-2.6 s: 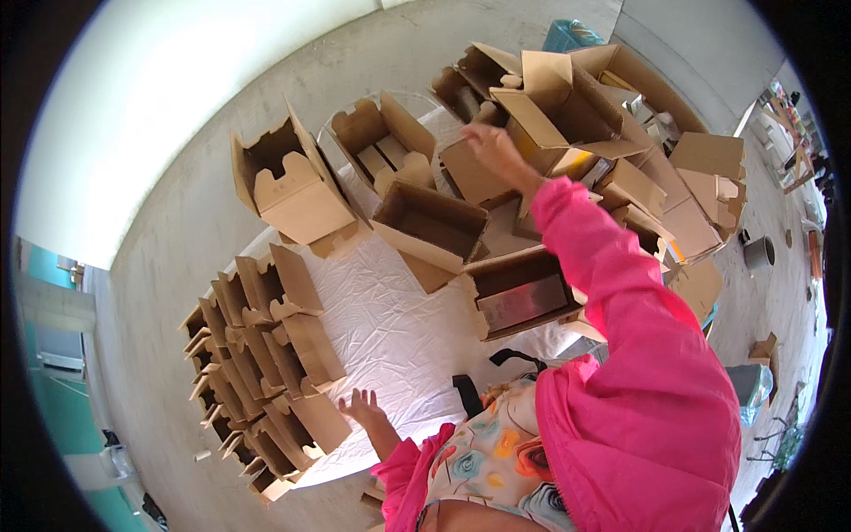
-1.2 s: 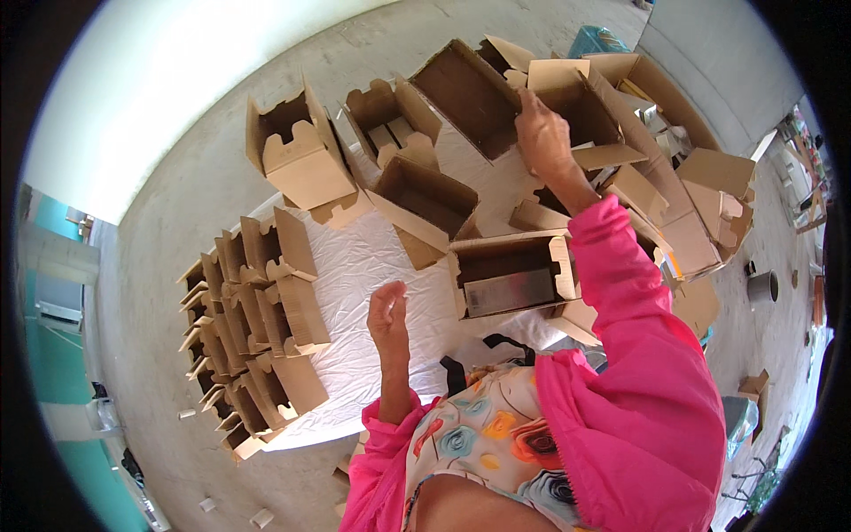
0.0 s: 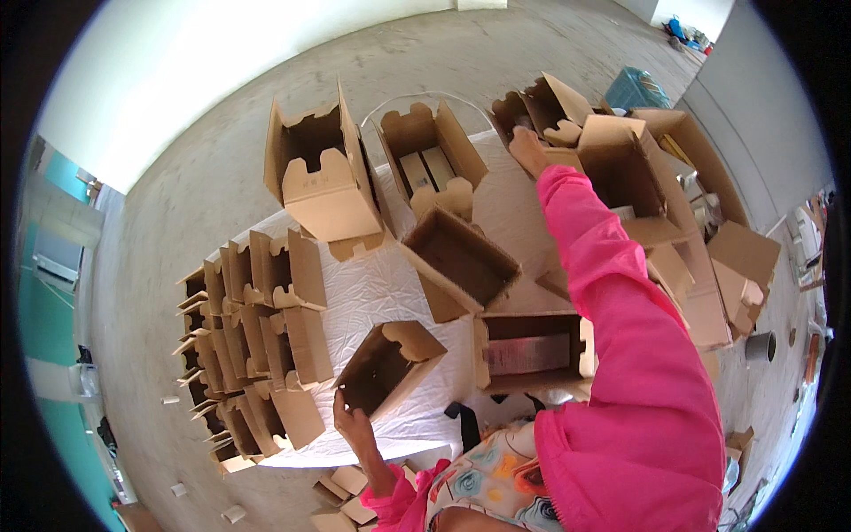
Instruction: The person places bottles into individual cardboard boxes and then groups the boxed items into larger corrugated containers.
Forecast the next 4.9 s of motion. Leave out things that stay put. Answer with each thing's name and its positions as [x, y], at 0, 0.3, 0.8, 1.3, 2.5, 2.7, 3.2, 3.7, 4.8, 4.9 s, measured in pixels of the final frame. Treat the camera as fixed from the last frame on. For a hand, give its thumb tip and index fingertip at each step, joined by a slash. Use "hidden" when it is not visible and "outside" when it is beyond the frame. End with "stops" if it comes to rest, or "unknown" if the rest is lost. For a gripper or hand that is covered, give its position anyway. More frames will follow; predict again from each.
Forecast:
small cardboard bottle box: [388, 368] [398, 366] [396, 366] [398, 355] [401, 385] [400, 388] [391, 394] [392, 389] [379, 405] [375, 408]
plastic-wrapped white bottle: hidden [524, 127] [488, 158] [517, 166] [395, 388] [395, 388] [388, 407] [389, 402] hidden hidden
small open cardboard box: [512, 117] [512, 117] [502, 155] [505, 179] stops
left hand: [355, 412]/[340, 390] [369, 410]/[353, 388] [364, 404]/[349, 384] [360, 390]/[351, 369] [365, 404]/[355, 381] [366, 406]/[355, 383] [366, 410]/[362, 400] [379, 409]/[362, 394] [351, 417]/[357, 406] [349, 423]/[356, 411]
right hand: [514, 135]/[515, 135] [518, 143]/[522, 143] [501, 178]/[508, 170] [531, 188]/[533, 174] [422, 371]/[410, 360] [420, 370]/[413, 363] [440, 404]/[428, 380] [430, 389]/[422, 352] [409, 387]/[391, 372] [404, 391]/[385, 377]

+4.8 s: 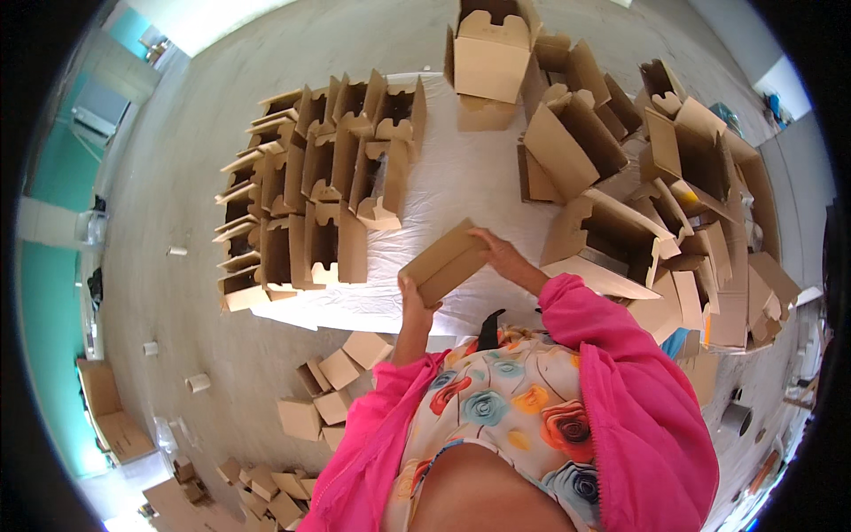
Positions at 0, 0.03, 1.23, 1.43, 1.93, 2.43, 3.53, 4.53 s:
small cardboard bottle box: [444, 263] [439, 265] [375, 264] stops
small cardboard bottle box: [662, 210] [662, 210] [662, 210] [662, 210] [645, 219] [707, 200] [466, 246] [460, 250]
left hand: [403, 273]/[409, 269] [398, 280]/[404, 275] [377, 293]/[365, 295] [381, 298]/[369, 292] [427, 280]/[429, 274] [533, 236]/[535, 221] [432, 271]/[433, 245] [451, 281]/[426, 249]
right hand: [481, 254]/[470, 232] [475, 257]/[463, 235] [458, 248]/[451, 226] [645, 226]/[652, 209] [656, 246]/[665, 240] [717, 263]/[724, 261] [494, 262]/[503, 250] [592, 140]/[593, 124]

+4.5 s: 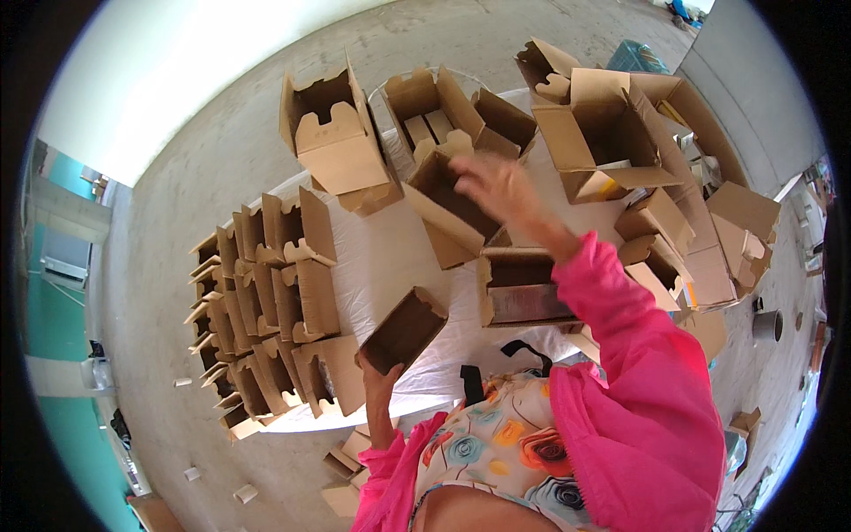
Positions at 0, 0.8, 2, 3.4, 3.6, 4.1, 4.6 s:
small cardboard bottle box: [403, 331] [399, 332] [394, 330] [398, 345] [399, 347] [408, 351] [410, 339]
small open cardboard box: [503, 124] [507, 123] [518, 111] stops
left hand: [400, 366]/[368, 345] [393, 367]/[361, 348] [382, 363]/[357, 344] [388, 380]/[371, 357] [388, 378]/[370, 358] [390, 378]/[373, 355] [395, 383]/[378, 363]
right hand: [470, 194]/[466, 174] [518, 151]/[512, 145] [589, 169]/[588, 162] [567, 119]/[565, 116] [564, 124]/[561, 124] [589, 115]/[590, 111] [551, 96]/[555, 99]

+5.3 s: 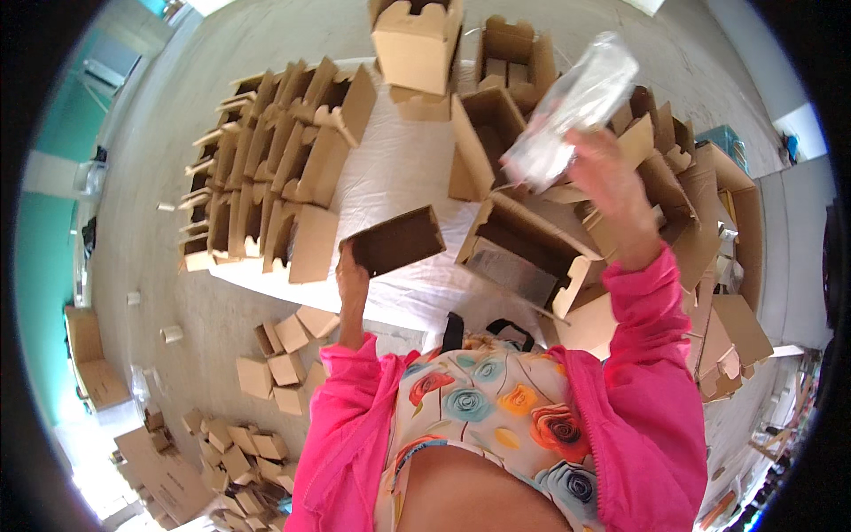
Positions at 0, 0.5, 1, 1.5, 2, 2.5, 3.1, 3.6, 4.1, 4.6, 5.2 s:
small cardboard bottle box: [395, 241] [401, 253] [405, 259] [399, 255] [401, 247] [404, 247] [412, 243] [350, 226] [225, 206] [245, 205] [246, 211]
plastic-wrapped white bottle: [569, 113] [389, 243] [401, 251] [404, 257] [407, 254] hidden hidden hidden hidden hidden [249, 208]
left hand: [354, 266]/[352, 239] [353, 269]/[354, 246] [358, 270]/[356, 249] [360, 273]/[359, 256] [377, 275]/[375, 263] [376, 272]/[357, 241] [379, 250]/[365, 238] [320, 246]/[298, 231] [223, 236]/[210, 244] [242, 225]/[219, 230] [245, 232]/[204, 239]
right hand: [570, 136]/[554, 112] [405, 263]/[402, 232] [421, 255]/[410, 240] [432, 268]/[433, 233] [437, 266]/[433, 229] [433, 257]/[432, 224] [436, 244]/[452, 220] [389, 228]/[398, 195] [248, 190]/[239, 172] [316, 270]/[304, 249] [549, 313]/[553, 302]

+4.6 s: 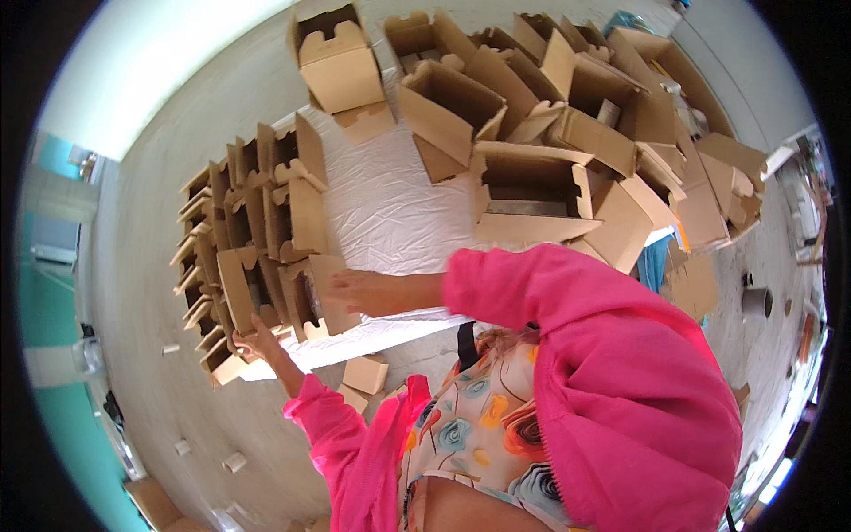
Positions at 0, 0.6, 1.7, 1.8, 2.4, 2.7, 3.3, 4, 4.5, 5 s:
open cardboard box with long flap: [449, 106] [449, 106] [449, 106] [449, 106] [433, 120] [433, 132] [423, 137] [388, 181] [380, 232] [425, 221]
left hand: [254, 314]/[235, 331] [262, 317]/[226, 341] [495, 215]/[490, 200] [494, 219]/[488, 202] [394, 153]/[373, 144] [398, 141]/[395, 118] [383, 174]/[384, 149] [363, 235]/[346, 214] [379, 279]/[363, 271] [422, 267]/[406, 256]
right hand: [351, 310]/[329, 296] [576, 227]/[574, 214] [505, 161]/[501, 141] [479, 150]/[475, 126] [474, 156]/[474, 156] [478, 171]/[480, 168] [511, 163]/[508, 157] [621, 195]/[619, 189] [627, 232]/[640, 225] [626, 227]/[627, 219]

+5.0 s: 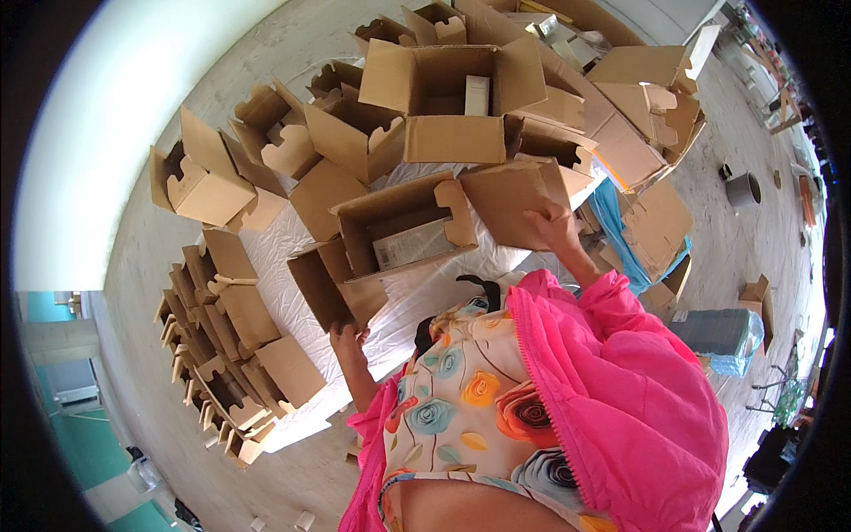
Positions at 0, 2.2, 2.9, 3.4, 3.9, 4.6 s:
open cardboard box with long flap: [335, 285] [315, 366] [316, 342] [324, 328] stops
large corrugated box with silver carton inside: [404, 227] [400, 224] [341, 281] outside outside [546, 13]
plain brown cardboard box: [517, 203] [334, 284] hidden hidden hidden hidden
large corrugated box with tabbed flaps: [199, 172] [199, 172] [199, 172] [199, 172] [198, 179] [191, 124]
left hand: [349, 324]/[337, 316] [318, 407]/[310, 400] [328, 359]/[317, 355] [246, 258]/[215, 259] [225, 183]/[209, 178] [246, 163]/[232, 155]
right hand: [529, 213]/[529, 203] [354, 292]/[345, 241] [386, 257]/[350, 237] outside outside outside

